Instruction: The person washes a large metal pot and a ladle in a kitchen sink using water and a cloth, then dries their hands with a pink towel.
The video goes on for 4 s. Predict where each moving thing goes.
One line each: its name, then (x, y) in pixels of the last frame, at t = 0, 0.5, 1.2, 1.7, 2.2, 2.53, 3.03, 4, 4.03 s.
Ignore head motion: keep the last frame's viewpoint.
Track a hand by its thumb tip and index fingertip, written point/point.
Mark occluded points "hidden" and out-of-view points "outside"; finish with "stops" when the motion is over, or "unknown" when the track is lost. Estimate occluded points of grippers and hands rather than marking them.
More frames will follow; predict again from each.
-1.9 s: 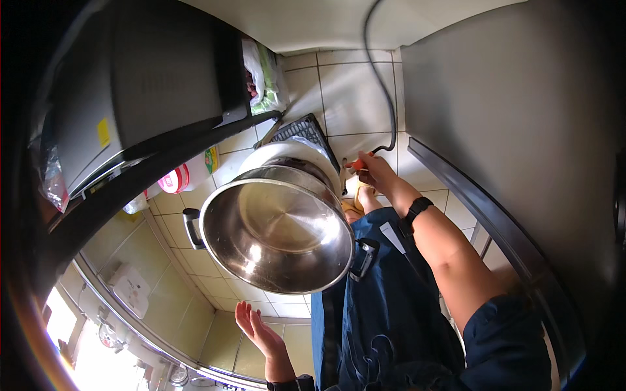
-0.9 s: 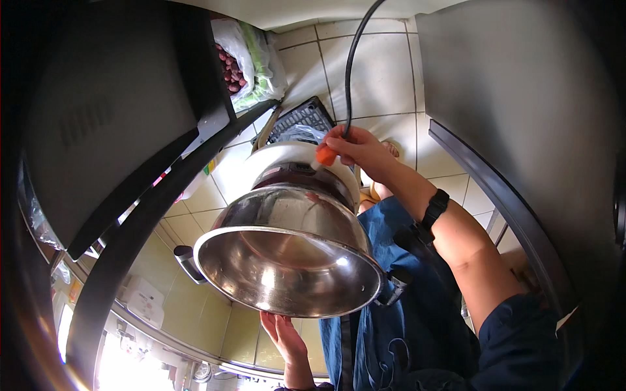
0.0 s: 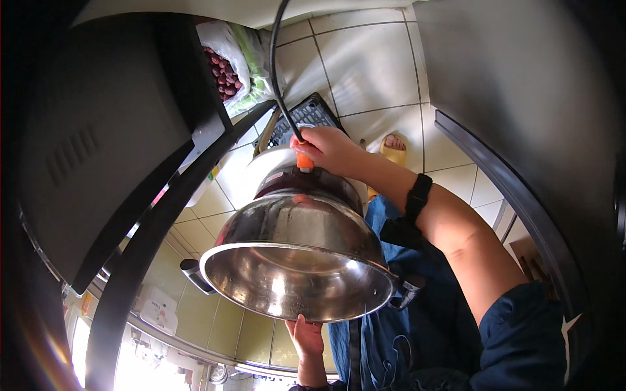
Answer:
black power cord with orange plug: (305, 158) (308, 165) (247, 318) (247, 318) (247, 318) (247, 318) (247, 318) hidden hidden
large steel pot with black handles: (297, 262) (296, 259) (302, 226) (306, 176) (304, 211) (285, 298) stops
left hand: (302, 317)/(290, 302) (297, 317)/(288, 300) (317, 347)/(318, 329) (376, 371)/(375, 361) (368, 378)/(359, 369) outside (228, 390)/(216, 389) (98, 351)/(87, 341) (94, 353)/(82, 342)
right hand: (300, 146)/(300, 144) (303, 152)/(300, 148) (381, 254)/(390, 230) (384, 202)/(395, 188) (387, 248)/(397, 214) unknown

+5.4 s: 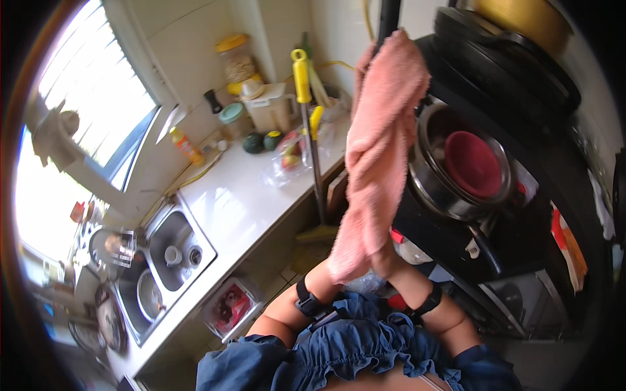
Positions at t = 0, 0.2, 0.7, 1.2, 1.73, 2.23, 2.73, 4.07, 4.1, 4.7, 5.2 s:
pink towel: (379, 156) (394, 148) (399, 150) (390, 167) stops
steel ladle with wooden handle: hidden hidden hidden (167, 298) (167, 298) (170, 297) (146, 320) stops
silver-grey scrubbing cloth: hidden hidden hidden hidden hidden hidden (146, 304) (157, 297) (158, 299) (155, 298) (153, 295)
left hand: (378, 208)/(387, 187) (385, 214)/(378, 173) (349, 279)/(352, 253) (252, 390)/(228, 378) outside outside (157, 331)/(162, 326) (140, 342)/(148, 340) (140, 342)/(148, 340) (145, 350)/(150, 345) (143, 350)/(149, 345)
right hand: (377, 232)/(373, 189) (412, 192)/(395, 170) (417, 189)/(400, 184) (289, 309)/(283, 300) (189, 321)/(188, 313) (183, 297)/(182, 290) (146, 339)/(149, 335) (170, 297)/(171, 290) (171, 299)/(172, 291) (169, 296)/(172, 296) (166, 296)/(167, 294)

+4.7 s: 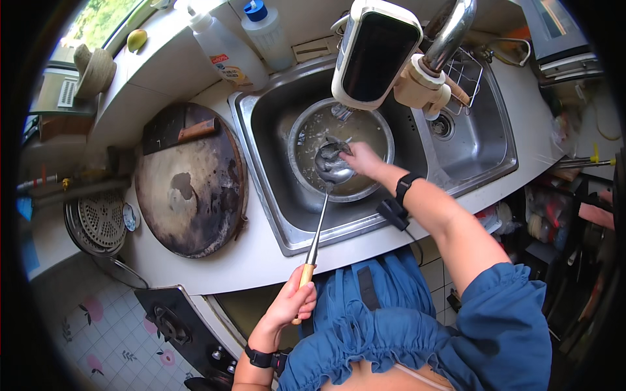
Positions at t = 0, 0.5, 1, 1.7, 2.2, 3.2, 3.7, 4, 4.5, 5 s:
steel ladle with wooden handle: (321, 220) (324, 218) (310, 217) (324, 207) (323, 176) (332, 194) (295, 166) (300, 180) (287, 202) (273, 231)
silver-grey scrubbing cloth: (333, 156) (341, 153) (343, 162) (329, 162) (303, 199) (330, 170) (364, 152) (436, 138) (457, 68) (457, 68)
left hand: (316, 285)/(320, 267) (313, 288)/(315, 267) (293, 292)/(290, 268) (312, 267)/(320, 254) (319, 237)/(327, 238) (321, 222)/(327, 224) (288, 234)/(281, 211) (268, 256)/(266, 234) (275, 282)/(276, 277) (275, 309)/(280, 304)
right hand: (349, 157)/(349, 156) (349, 158)/(347, 152) (355, 162)/(353, 162) (337, 152)/(327, 160) (311, 195)/(303, 206) (337, 180)/(330, 175) (386, 166)/(371, 154) (459, 147)/(448, 136) (395, 171)/(400, 171) (366, 157)/(366, 165)

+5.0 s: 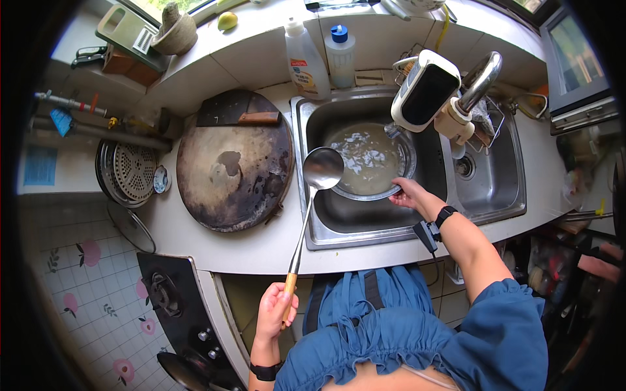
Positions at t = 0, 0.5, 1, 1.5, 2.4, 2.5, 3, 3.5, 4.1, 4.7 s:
steel ladle with wooden handle: (305, 221) (304, 219) (291, 214) (303, 214) (356, 193) (365, 187) (383, 183) (369, 208) (387, 187) (395, 169)
round steel basin: (370, 160) (391, 173) (376, 160) (377, 169) (417, 164) (429, 155) stops
left hand: (289, 292)/(293, 290) (290, 293)/(288, 286) (284, 291)/(280, 284) (287, 290)/(284, 283) (340, 232)/(343, 235) (344, 229)/(347, 233) (357, 239)/(359, 242) (341, 269)/(349, 266) (372, 238)/(378, 235) (386, 205)/(392, 209)
right hand: (393, 181)/(392, 189) (425, 173)/(426, 170) (431, 176)/(427, 138) (439, 183)/(442, 147) (389, 179)/(390, 177) (393, 179)/(394, 177) (492, 115)/(480, 105) (373, 185)/(374, 160) (404, 150)/(408, 145) (387, 157)/(381, 163)

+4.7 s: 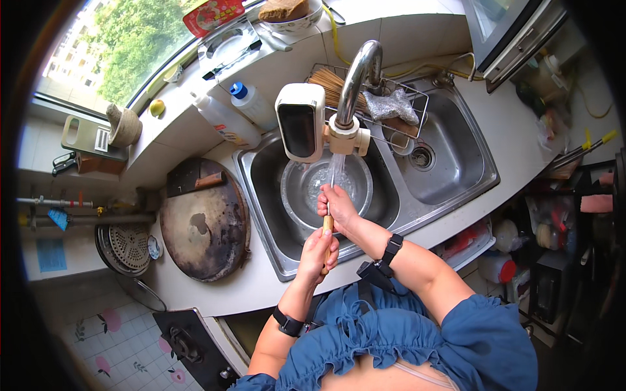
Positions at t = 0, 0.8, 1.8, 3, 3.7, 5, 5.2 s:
steel ladle with wooden handle: (332, 191) (306, 232) (257, 264) (229, 252) (155, 248) (165, 252) (169, 248)
round steel basin: (326, 189) (326, 189) (316, 198) (296, 266) (190, 241) (198, 228) (198, 228)
round metal drain stopper: hidden hidden hidden (293, 210) hidden (329, 189) (328, 189)
left hand: (327, 229)/(337, 230) (288, 303)/(280, 288) (244, 339)/(238, 328) (214, 308)/(204, 301) (185, 327)/(185, 310) (220, 356)/(218, 342) (222, 356)/(225, 343)
right hand: (325, 181)/(321, 188) (395, 163)/(389, 164) (354, 198)/(358, 195) (410, 250)/(388, 227) (248, 238)/(253, 230) (335, 204)/(338, 200) (341, 201)/(340, 196)

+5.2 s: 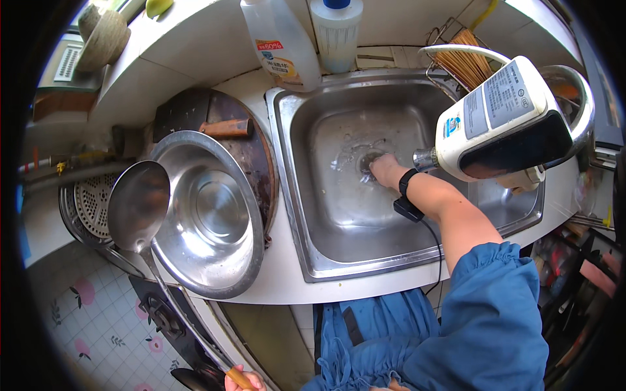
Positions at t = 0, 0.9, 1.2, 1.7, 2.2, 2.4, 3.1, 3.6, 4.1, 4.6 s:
steel ladle with wooden handle: (161, 283) (199, 297) (208, 296) (219, 281) (201, 265) (203, 251) stops
round metal drain stopper: (371, 163) (371, 166) (370, 164) (371, 161) (370, 161) (367, 165) (365, 167) (377, 177) (391, 189) (391, 189)
left hand: outside/(238, 364) (265, 390)/(259, 371) (261, 381)/(244, 359) (233, 363)/(239, 340) (196, 364)/(204, 323) (202, 368)/(216, 314) (201, 324)/(218, 287) (217, 326)/(230, 297) (243, 316)/(258, 293) (248, 321)/(262, 297)
right hand: (379, 180)/(377, 172) (382, 182)/(375, 168) (382, 184)/(370, 167) (374, 180)/(366, 166) (371, 182)/(365, 167) (374, 183)/(367, 168) (370, 180)/(367, 175) (363, 177)/(361, 164) (464, 180)/(459, 187) (477, 154)/(474, 150)

